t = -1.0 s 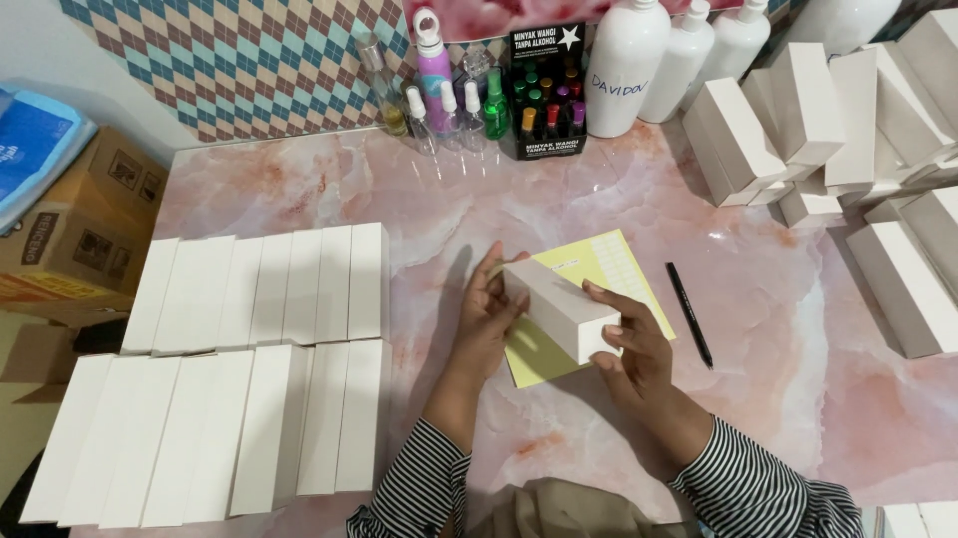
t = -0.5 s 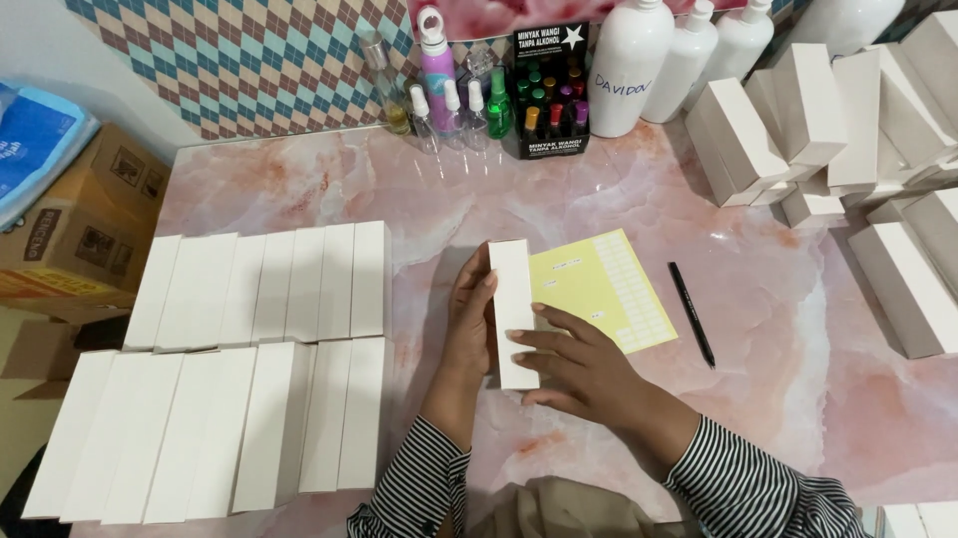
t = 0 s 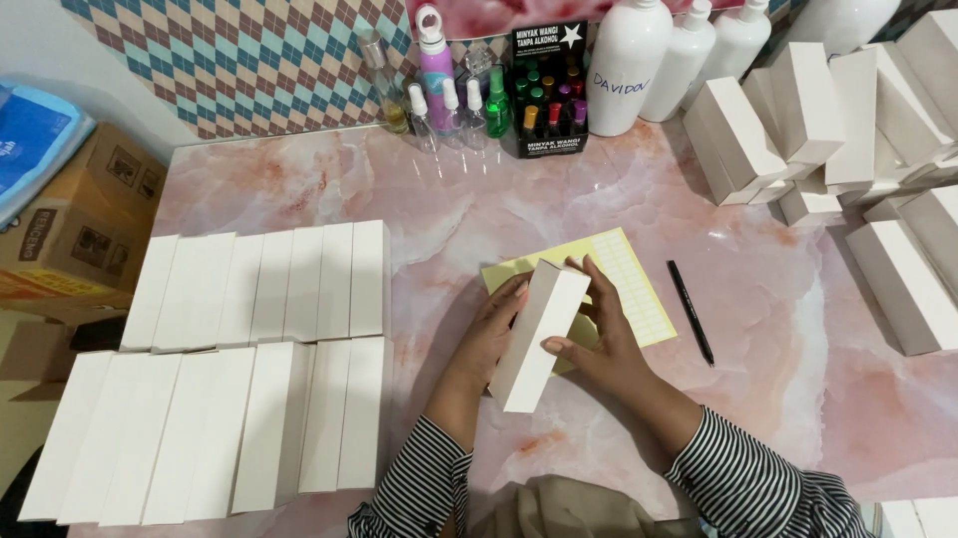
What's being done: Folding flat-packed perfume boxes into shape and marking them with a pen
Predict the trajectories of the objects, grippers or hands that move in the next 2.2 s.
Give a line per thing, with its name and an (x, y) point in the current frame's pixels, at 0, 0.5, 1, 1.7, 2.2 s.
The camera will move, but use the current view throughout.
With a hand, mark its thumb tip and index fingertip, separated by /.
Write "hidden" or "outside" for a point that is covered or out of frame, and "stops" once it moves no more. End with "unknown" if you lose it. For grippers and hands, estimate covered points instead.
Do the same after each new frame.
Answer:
white cardboard perfume box: (539, 335) (597, 297) (540, 342) (524, 316) (520, 313)
left hand: (514, 292)/(532, 278) (549, 304)/(559, 303) (502, 265)/(524, 266) (507, 283)/(501, 238) (495, 262)/(532, 259)
right hand: (544, 345)/(589, 258) (625, 287)/(668, 264) (535, 398)/(553, 365) (539, 356)/(520, 355) (536, 361)/(508, 352)

